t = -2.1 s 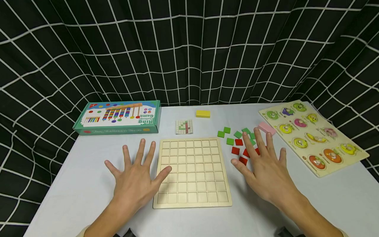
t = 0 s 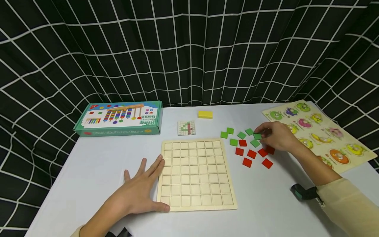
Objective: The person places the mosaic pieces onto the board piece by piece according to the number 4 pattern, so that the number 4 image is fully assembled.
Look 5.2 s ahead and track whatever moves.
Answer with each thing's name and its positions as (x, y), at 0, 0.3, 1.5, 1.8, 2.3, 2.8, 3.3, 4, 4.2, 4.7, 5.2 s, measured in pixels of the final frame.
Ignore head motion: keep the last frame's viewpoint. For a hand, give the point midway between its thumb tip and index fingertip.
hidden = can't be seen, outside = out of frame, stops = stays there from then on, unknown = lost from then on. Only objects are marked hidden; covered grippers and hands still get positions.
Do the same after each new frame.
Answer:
green square mosaic tile: (258, 136) (258, 136) (230, 136) (216, 140) (204, 143) (200, 144) stops
right hand: (261, 137) (261, 136) (234, 136) (220, 141) (208, 144) (205, 146) (205, 146) (211, 138) (218, 136) (238, 131) (252, 130)

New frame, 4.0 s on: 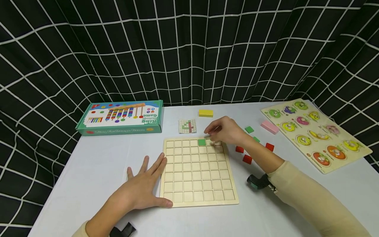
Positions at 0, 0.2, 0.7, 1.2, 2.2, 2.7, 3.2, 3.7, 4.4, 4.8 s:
green square mosaic tile: (249, 129) (249, 129) (249, 129) (249, 129) (250, 129) (249, 129) (243, 131) (228, 134) (211, 140) (202, 144)
right hand: (212, 136) (219, 133) (239, 129) (251, 128) (252, 129) (251, 130) (245, 131) (231, 135) (214, 141) (206, 145)

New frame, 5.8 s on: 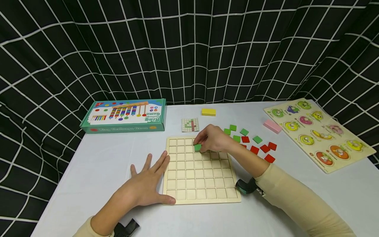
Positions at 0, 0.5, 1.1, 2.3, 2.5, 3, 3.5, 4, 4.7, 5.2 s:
bright green square mosaic tile: (233, 128) (233, 128) (233, 128) (233, 128) (233, 128) (233, 128) (233, 127) (233, 127) (228, 128) (220, 133)
right hand: (202, 149) (201, 150) (202, 146) (233, 126) (235, 125) (237, 125) (236, 128) (236, 127) (232, 128) (223, 133)

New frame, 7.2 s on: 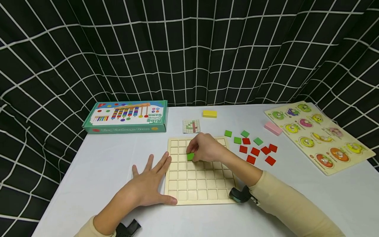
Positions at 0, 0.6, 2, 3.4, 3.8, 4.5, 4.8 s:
right hand: (195, 158) (196, 159) (221, 131) (232, 134) (232, 134) (230, 133) (227, 134)

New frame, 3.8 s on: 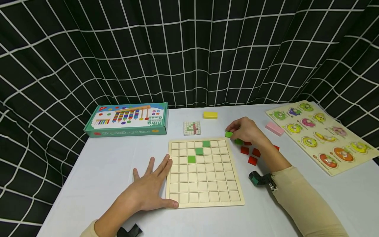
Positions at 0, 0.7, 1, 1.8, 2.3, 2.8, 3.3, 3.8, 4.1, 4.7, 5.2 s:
bright green square mosaic tile: (229, 134) (227, 133) (223, 134) (207, 145) (196, 155) (186, 164) (183, 167) stops
right hand: (233, 135) (230, 134) (227, 135) (212, 146) (200, 158) (191, 167) (188, 170) (188, 170) (189, 170) (192, 166) (210, 148)

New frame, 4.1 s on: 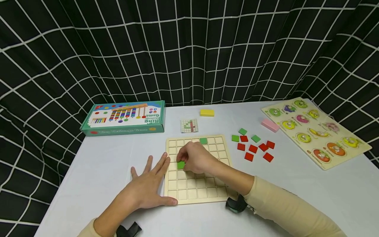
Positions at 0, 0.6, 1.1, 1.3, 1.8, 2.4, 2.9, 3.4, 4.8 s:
green square mosaic tile: (243, 131) (243, 131) (243, 131) (243, 131) (243, 131) (243, 131) (242, 131) (241, 131) (231, 131)
right hand: (186, 167) (190, 163) (208, 145) (216, 139) (234, 125) (244, 129) (246, 132) (245, 131) (235, 132)

